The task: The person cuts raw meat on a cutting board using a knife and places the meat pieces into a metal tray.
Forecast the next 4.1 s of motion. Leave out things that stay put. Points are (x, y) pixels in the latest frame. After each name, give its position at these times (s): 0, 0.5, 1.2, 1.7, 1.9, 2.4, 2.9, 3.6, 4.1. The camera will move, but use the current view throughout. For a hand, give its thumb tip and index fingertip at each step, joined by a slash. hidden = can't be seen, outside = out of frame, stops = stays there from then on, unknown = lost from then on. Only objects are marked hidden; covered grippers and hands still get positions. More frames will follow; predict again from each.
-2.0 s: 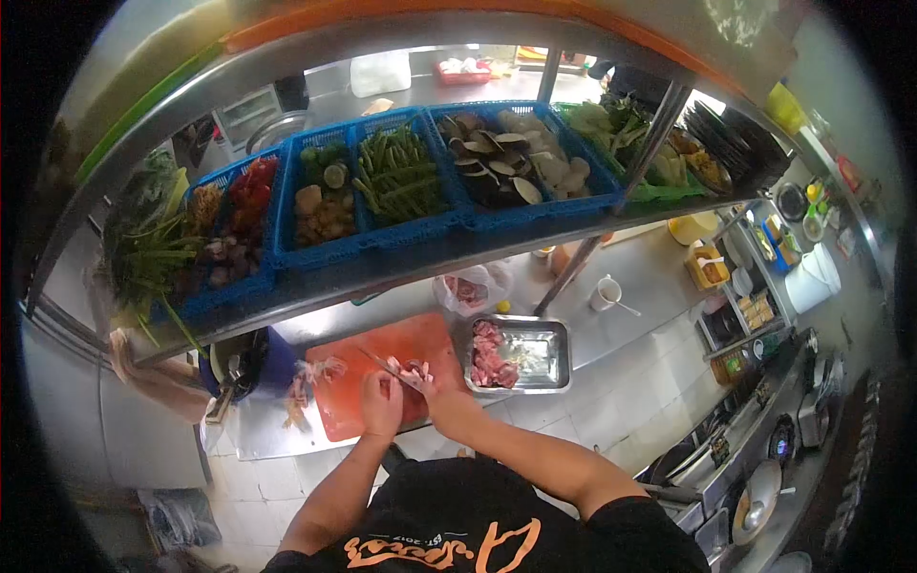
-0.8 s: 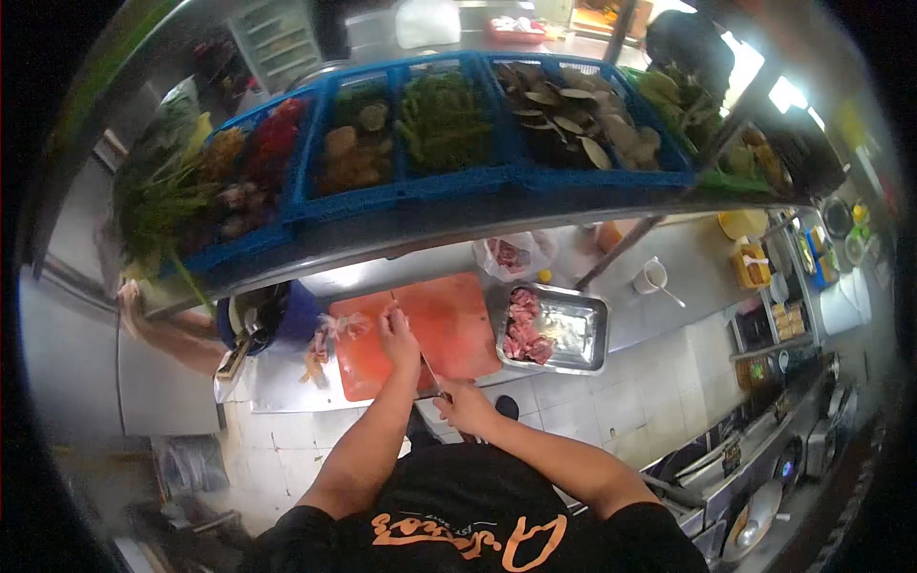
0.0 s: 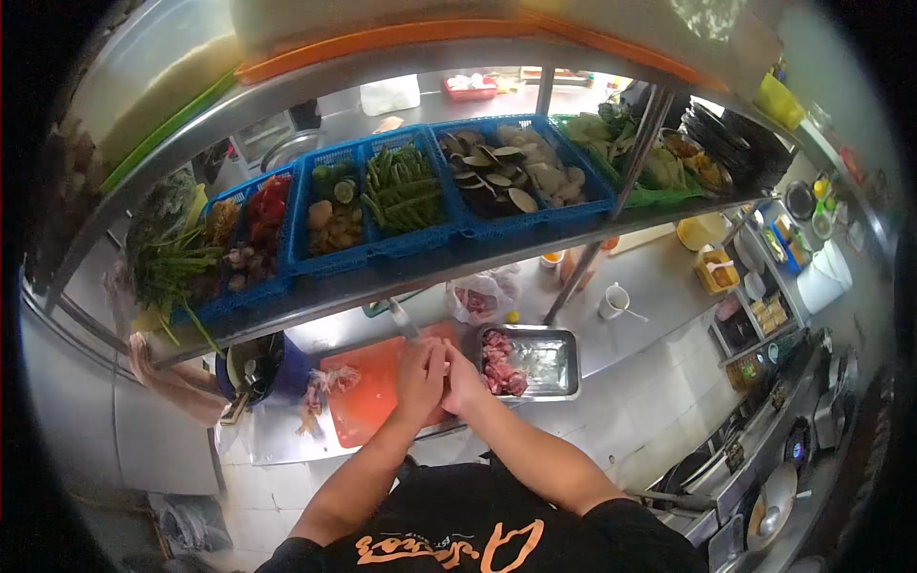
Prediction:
handful of chopped raw meat: (440, 365) (485, 391) (536, 418) (530, 418) (532, 417) (558, 414) (506, 365) hidden hidden
left hand: (441, 353)/(438, 344) (473, 353)/(471, 335) (506, 376)/(512, 371) (533, 398)/(535, 375) (529, 407)/(526, 384) (460, 371)/(454, 349) (415, 381)/(410, 368) (492, 303)/(478, 295) (415, 330)/(409, 321)
right hand: (443, 342)/(424, 343) (478, 350)/(460, 357) (544, 392)/(532, 408) (541, 392)/(528, 406) (539, 392)/(528, 407) (548, 391)/(552, 402) (512, 359)/(513, 346) (629, 437)/(629, 430) (572, 398)/(569, 390)

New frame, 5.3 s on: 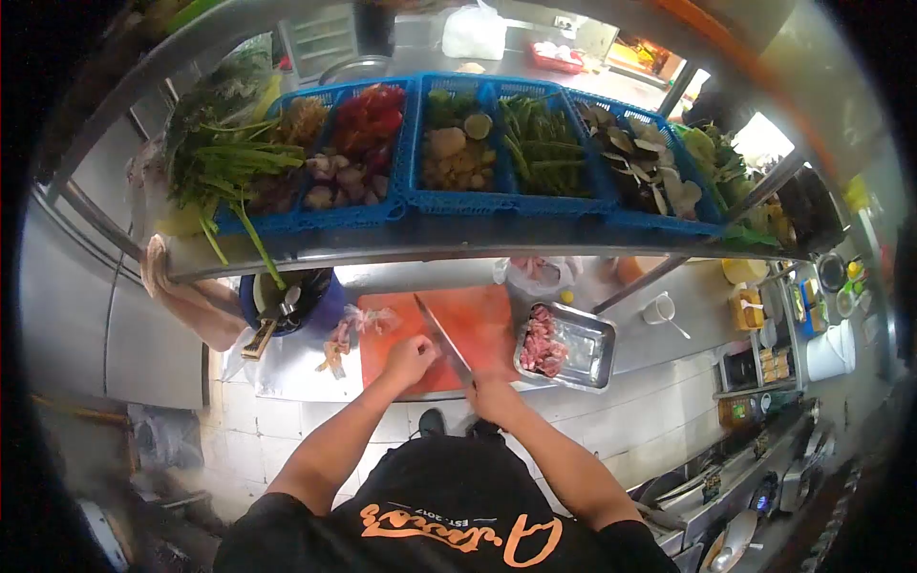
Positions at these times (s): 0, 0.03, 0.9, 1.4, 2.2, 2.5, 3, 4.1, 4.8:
kitchen knife with dark handle: (453, 354) (452, 350) (457, 375) (433, 339) (462, 360) (501, 372) (499, 373) (444, 346) (449, 345)
pale fatty piece of raw meat: (428, 348) (429, 347) (416, 344) (416, 351) (432, 346) (432, 346) (445, 358) (429, 351) (436, 346)
left hand: (435, 350)/(430, 352) (434, 351)/(430, 354) (419, 340)/(424, 343) (402, 351)/(404, 350) (370, 334)/(366, 327) (423, 344)/(424, 333) (443, 361)/(447, 357) (436, 355)/(432, 346) (437, 350)/(436, 343)
right hand: (469, 385)/(475, 374) (468, 381)/(475, 370) (486, 406)/(492, 394) (454, 376)/(459, 366) (487, 400)/(493, 386) (519, 408)/(525, 401) (515, 417)/(524, 408) (472, 380)/(471, 370) (472, 380)/(475, 372)

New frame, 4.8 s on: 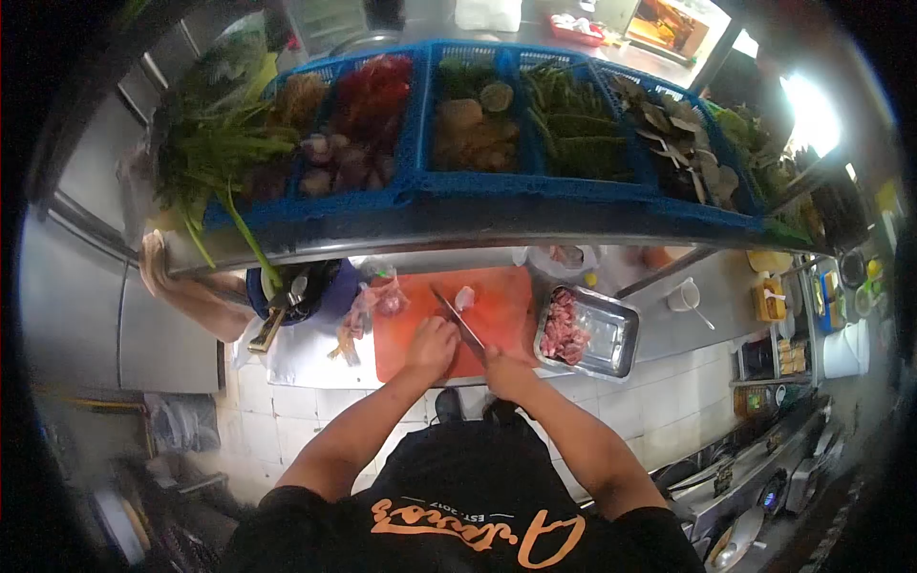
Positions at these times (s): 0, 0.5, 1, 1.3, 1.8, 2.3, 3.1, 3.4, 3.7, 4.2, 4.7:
kitchen knife with dark handle: (467, 332) (479, 381) (511, 347) (497, 357) (491, 350) (490, 357) (512, 351) (498, 362) (482, 344) (483, 346) (494, 356)
pale fatty piece of raw meat: (453, 332) (467, 296) (477, 341) (474, 347) (471, 345) (467, 348) (471, 338) (475, 344) (474, 345) (470, 348) (469, 340)
left hand: (454, 336)/(453, 329) (466, 295)/(457, 287) (465, 350)/(469, 339) (466, 356)/(469, 343) (471, 351)/(468, 340) (469, 352)/(466, 343) (474, 352)/(473, 345) (473, 349)/(469, 340) (476, 350)/(473, 341) (473, 349)/(470, 340) (471, 343)/(467, 335)
right hand: (490, 366)/(494, 358) (506, 407)/(507, 388) (527, 388)/(536, 366) (522, 398)/(526, 381) (517, 383)/(515, 370) (515, 394)/(515, 382) (524, 382)/(529, 366) (523, 405)/(528, 386) (498, 373)/(501, 361) (504, 385)/(506, 374) (515, 394)/(516, 382)

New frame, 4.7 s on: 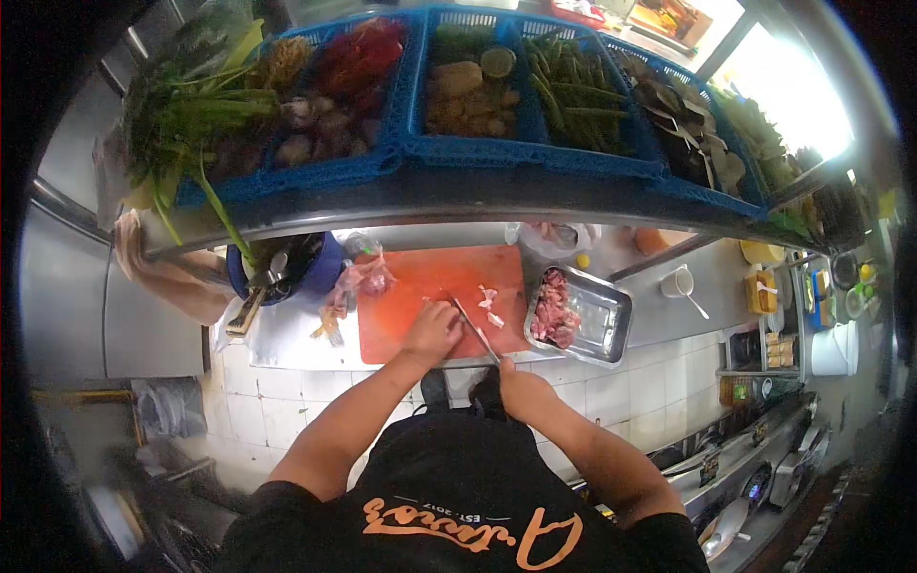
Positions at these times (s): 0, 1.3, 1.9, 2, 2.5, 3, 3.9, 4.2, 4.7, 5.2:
kitchen knife with dark handle: (483, 338) (462, 333) (473, 338) (455, 335) (482, 354) (439, 329) (455, 327) (491, 340) (522, 365) (477, 345)
pale fatty piece of raw meat: (457, 321) (453, 322) (441, 332) (442, 331) (449, 319) (459, 310) (459, 310) (475, 299) (483, 300) (433, 291)
left hand: (460, 324)/(455, 315) (449, 333)/(444, 328) (440, 334)/(437, 329) (440, 335)/(438, 330) (436, 334)/(431, 327) (435, 338)/(431, 332) (429, 335)/(428, 326) (470, 309)/(465, 294) (483, 309)/(474, 280) (418, 266)/(426, 267)
right hand: (504, 378)/(506, 366) (495, 369)/(493, 355) (520, 376)/(514, 361) (501, 369)/(496, 357) (530, 379)/(524, 368) (482, 362)/(479, 349) (489, 362)/(487, 350) (516, 372)/(512, 346) (532, 400)/(528, 383) (477, 376)/(482, 348)

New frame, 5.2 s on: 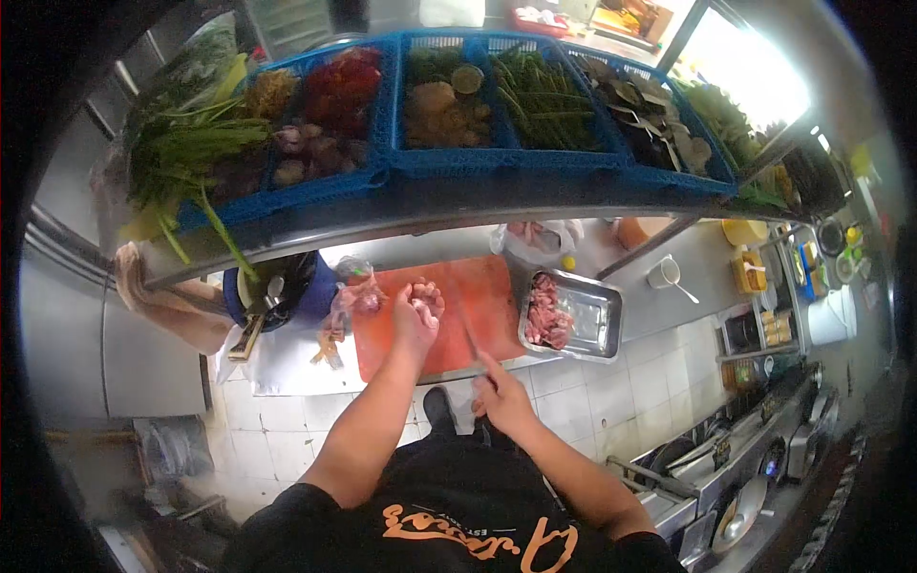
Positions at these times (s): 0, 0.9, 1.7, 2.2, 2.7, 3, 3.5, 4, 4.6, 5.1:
kitchen knife with dark handle: (473, 347) (559, 287) (559, 287) (473, 289) (521, 331) (518, 346) (504, 338) (463, 310) (481, 325) (447, 345)
pale fatty piece of raw meat: (426, 307) hidden (571, 291) hidden hidden hidden hidden hidden hidden hidden
dark pink chunk of raw meat: (368, 301) (368, 301) (370, 303) (369, 298) (448, 306) (454, 331) (455, 332) stops
left hand: (409, 284)/(417, 283) (529, 313)/(519, 286) (399, 316)/(393, 305) (376, 315)/(366, 300) (451, 311)/(449, 302) (460, 336)/(459, 324) stops
right hand: (477, 383)/(479, 355) (529, 290)/(511, 301) (573, 289)/(571, 280) (486, 324)/(488, 307) (526, 366)/(529, 348) (520, 388)/(525, 356) (528, 382)/(523, 350) (491, 356)/(490, 346) (512, 361)/(510, 348) (507, 365)/(505, 343)

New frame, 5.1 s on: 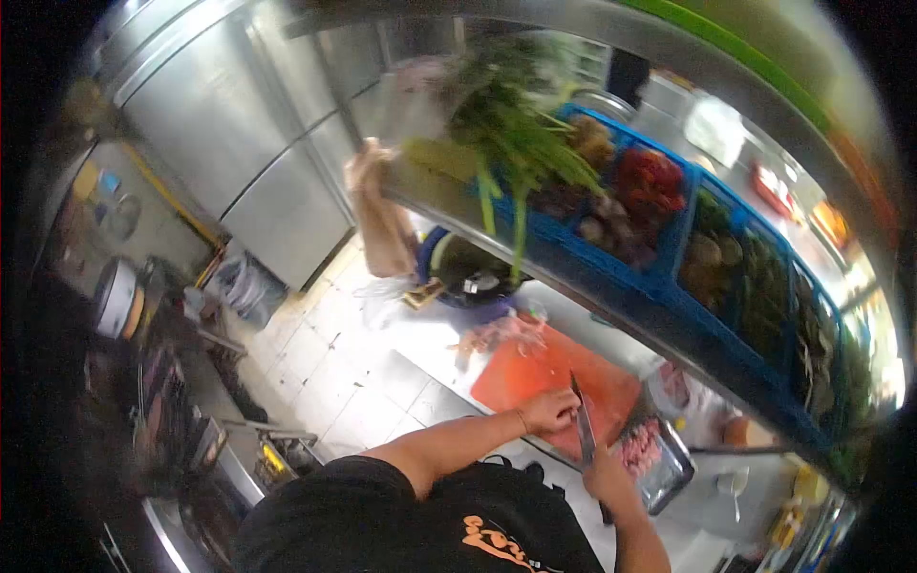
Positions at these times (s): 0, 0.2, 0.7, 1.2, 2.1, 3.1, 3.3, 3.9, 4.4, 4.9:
kitchen knife with dark handle: (585, 427) (582, 428) (627, 425) (598, 442) (584, 423) (580, 418) (577, 419) (610, 398) (591, 448) (593, 438)
left hand: (569, 417)/(573, 409) (568, 416)/(571, 411) (556, 407)/(562, 392) (572, 425)/(580, 416) (571, 423)/(572, 412) (565, 418)/(565, 410) (566, 418)/(567, 411) (577, 422)/(581, 407) (560, 368)/(564, 366) (574, 422)/(578, 416)
right hand: (586, 466)/(596, 450) (579, 459)/(588, 443) (609, 459)/(623, 448) (597, 483)/(604, 471) (584, 463)/(588, 451) (578, 464)/(584, 455) (573, 459)/(581, 452) (599, 436)/(615, 417) (590, 487)/(601, 471) (595, 479)/(599, 468)

